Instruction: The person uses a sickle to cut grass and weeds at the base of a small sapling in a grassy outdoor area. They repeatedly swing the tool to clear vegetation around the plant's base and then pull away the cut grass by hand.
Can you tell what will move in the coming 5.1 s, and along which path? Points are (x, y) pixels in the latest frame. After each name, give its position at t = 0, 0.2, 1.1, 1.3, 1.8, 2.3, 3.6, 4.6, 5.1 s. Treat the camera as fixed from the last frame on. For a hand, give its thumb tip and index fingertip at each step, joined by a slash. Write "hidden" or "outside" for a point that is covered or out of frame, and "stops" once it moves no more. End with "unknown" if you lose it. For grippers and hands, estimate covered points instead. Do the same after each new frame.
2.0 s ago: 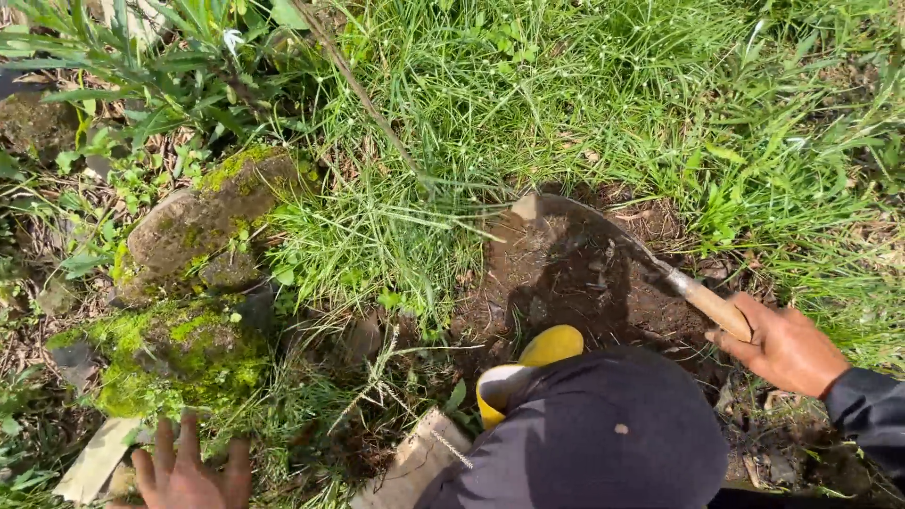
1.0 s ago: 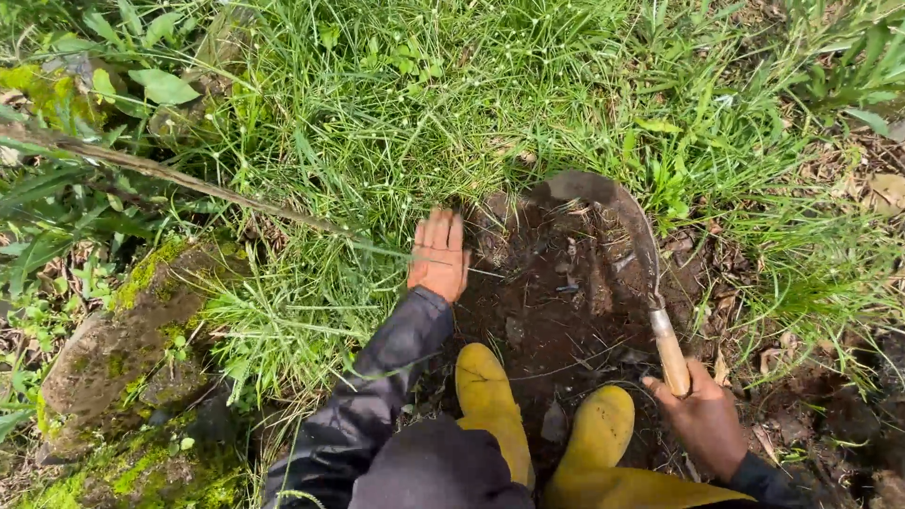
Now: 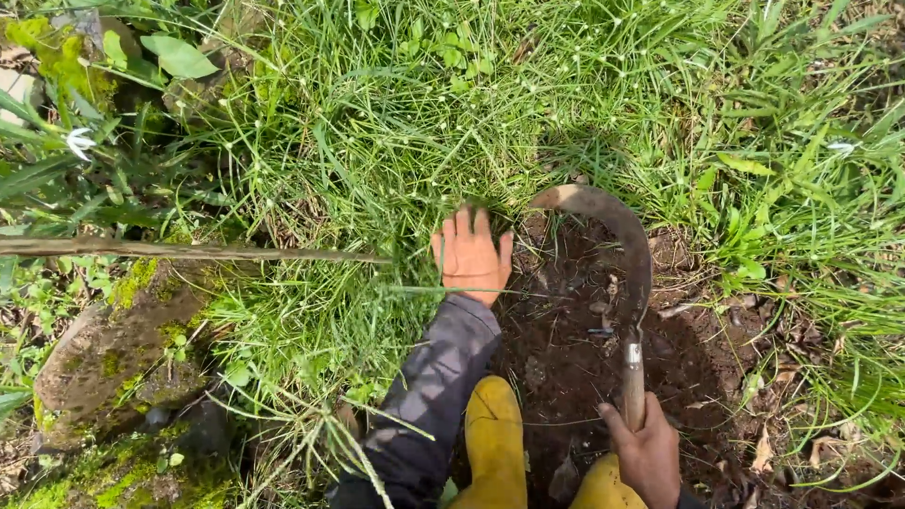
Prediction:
sickle with wooden handle: (639, 300) (640, 299) (490, 234) (488, 230) (489, 258) (529, 279) (546, 278) (583, 266) (467, 226)
bunch of green grass: (431, 226) (388, 214) (386, 226) (386, 224) (390, 226) (396, 220) (424, 242) (387, 229) (401, 226)
left hand: (505, 235)/(474, 215) (474, 222)/(394, 190) (432, 254)/(424, 251) (427, 252)/(421, 253) (400, 233)/(406, 239) (422, 247)/(410, 237) (440, 295)/(429, 275) (431, 246)/(414, 241) (427, 243)/(406, 235)
right hand: (603, 409)/(620, 418) (605, 408)/(621, 417) (542, 311)/(547, 292) (536, 311)/(543, 283) (528, 341)/(537, 312) (557, 374)/(566, 354) (584, 380)/(597, 366) (581, 364)/(596, 366) (538, 278)/(535, 259)

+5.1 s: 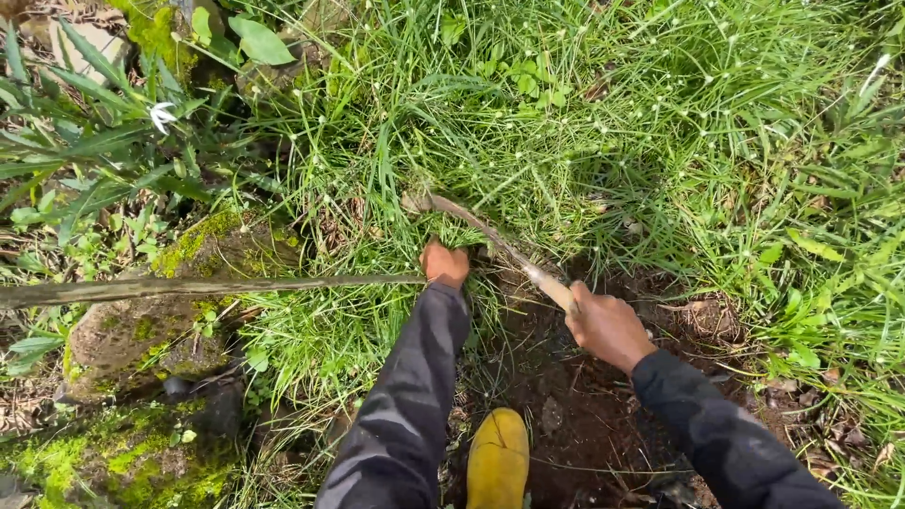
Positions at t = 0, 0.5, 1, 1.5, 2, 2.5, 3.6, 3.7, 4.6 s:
sickle with wooden handle: (509, 252) (538, 256) (569, 335) (611, 379) (622, 371) (604, 377) (641, 394) (636, 399) (627, 415)
bunch of green grass: (438, 236) (427, 228) (453, 269) (472, 345) (463, 295) (460, 316) (486, 300) (485, 291) (485, 395)
left hand: (461, 257)/(441, 246) (445, 257)/(444, 247) (450, 289)/(474, 267) (476, 396)/(488, 369) (480, 322)/(445, 288) (464, 342)/(450, 332) (472, 306)/(500, 278) (467, 317)/(492, 276) (487, 387)/(497, 379)
right hand: (572, 318)/(573, 298) (596, 331)/(599, 300) (621, 429)/(634, 395) (619, 497)/(632, 481) (607, 484)/(619, 475) (597, 489)/(611, 474) (607, 501)/outside (607, 507)/outside outside

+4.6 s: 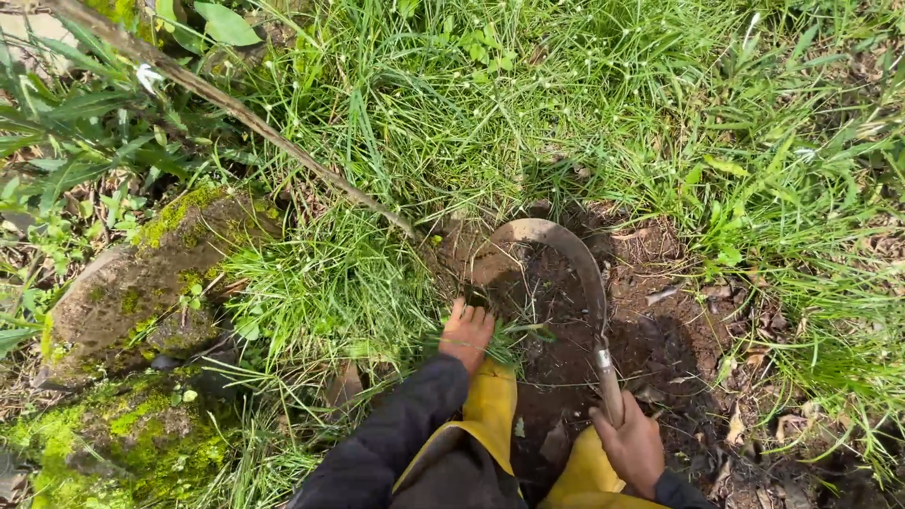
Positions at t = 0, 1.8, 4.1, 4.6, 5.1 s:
sickle with wooden handle: (600, 320) (529, 296) (539, 346) (569, 328) (536, 331)
bunch of green grass: (474, 332) (422, 272) (441, 294) (392, 321) (390, 285)
left hand: (474, 325)/(483, 317) (426, 274)/(428, 276) (431, 289)/(428, 286) (399, 346)/(401, 333) (422, 280)/(413, 266)
right hand: (594, 411)/(605, 417) (535, 389)/(540, 382) (540, 438)/(547, 435) (549, 425)/(556, 428) (528, 427)/(538, 429)

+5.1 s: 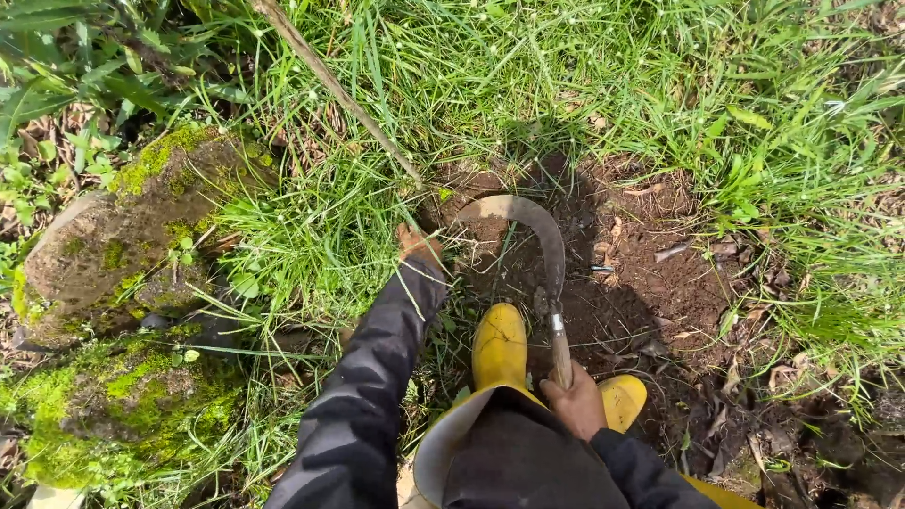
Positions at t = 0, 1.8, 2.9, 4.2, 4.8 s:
sickle with wooden handle: (554, 288) (541, 278) (437, 226) (468, 269) (512, 285)
bunch of green grass: (396, 240) (371, 223) (310, 226) (346, 262) (348, 236)
left hand: (430, 236)/(419, 221) (420, 213)/(416, 201) (357, 213)/(353, 212) (372, 300)/(378, 304) (406, 263)/(394, 209)
right hand: (544, 383)/(555, 385) (540, 372)/(551, 370) (481, 299)/(490, 268) (518, 353)/(526, 333) (554, 380)/(563, 354)

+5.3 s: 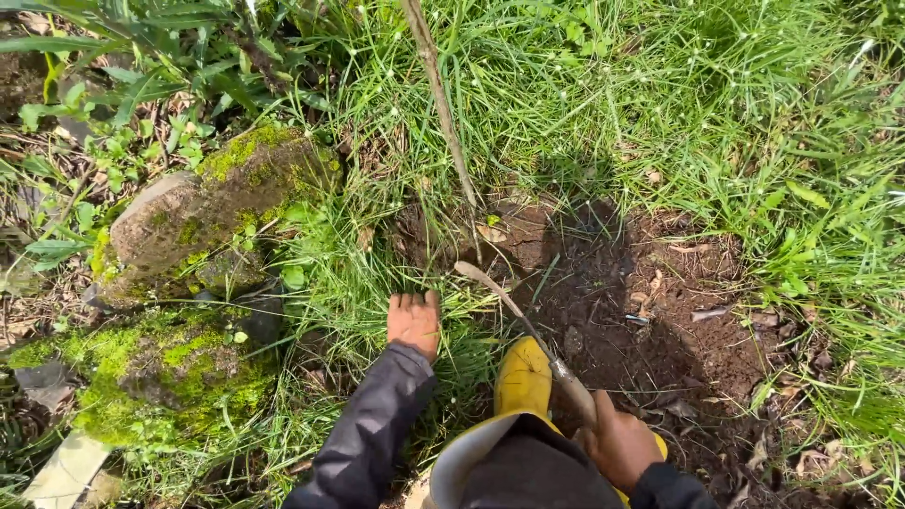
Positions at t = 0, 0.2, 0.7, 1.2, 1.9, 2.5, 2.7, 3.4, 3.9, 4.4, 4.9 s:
sickle with wooden handle: (537, 336) (533, 321) (508, 321) (511, 303) (484, 262) (475, 267) (472, 259) (474, 277) (461, 250) (461, 252) (452, 255)
bunch of green grass: (403, 293) (403, 296) (389, 303) (408, 312) (368, 249) (364, 249) (366, 244) (364, 259) (363, 267) stops
left hand: (419, 321)/(427, 297) (414, 316)/(425, 291) (403, 337)/(408, 333) (422, 282)/(418, 264) (381, 268)/(368, 247) (382, 264)/(371, 253) (383, 271)/(369, 253) (377, 268)/(368, 270) (375, 273)/(370, 275) (369, 285)/(371, 282) (378, 286)/(373, 276)
right hand: (585, 429)/(593, 408) (575, 416)/(586, 403) (555, 404)/(562, 389) (549, 393)/(555, 377) (497, 348)/(504, 334) (491, 345)/(491, 334) (490, 348)/(489, 341) (496, 357)/(497, 356) (464, 326)/(471, 313) (483, 333)/(484, 321) (485, 332)/(482, 313)

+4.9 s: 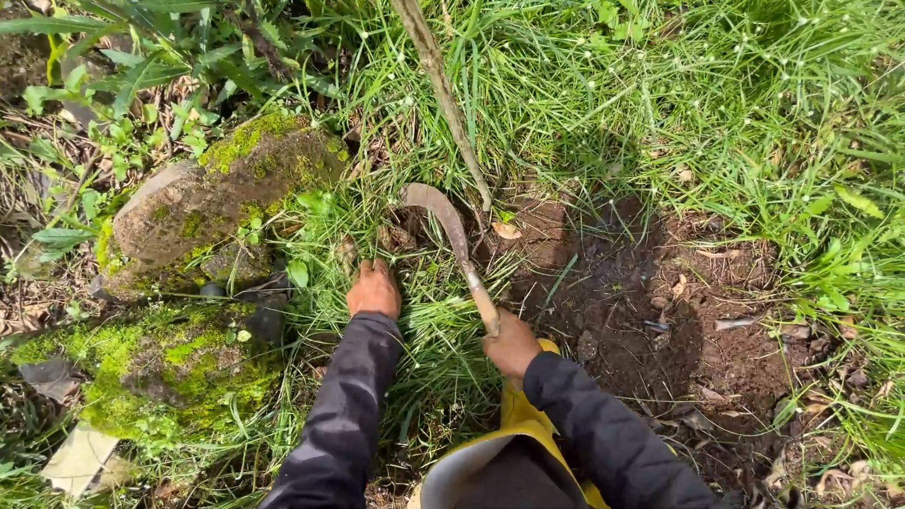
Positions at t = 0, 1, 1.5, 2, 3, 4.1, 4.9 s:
sickle with wooden handle: (464, 257) (461, 256) (464, 252) (521, 282) (594, 331) (525, 283) (459, 267)
bunch of green grass: (371, 269) (356, 247) (363, 238) (439, 307) (441, 348) (433, 342) (433, 342)
left hand: (387, 286)/(383, 274) (379, 269)/(373, 251) (380, 261)/(369, 249) (445, 322)/(437, 314) (440, 397)/(458, 360) (391, 281)/(383, 291) (368, 279)/(363, 281)
right hand: (496, 340)/(493, 319) (505, 336)/(512, 306) (505, 338)/(513, 310) (557, 372)/(566, 347) (643, 429)/(653, 410) (561, 366)/(568, 347) (506, 348)/(503, 319)

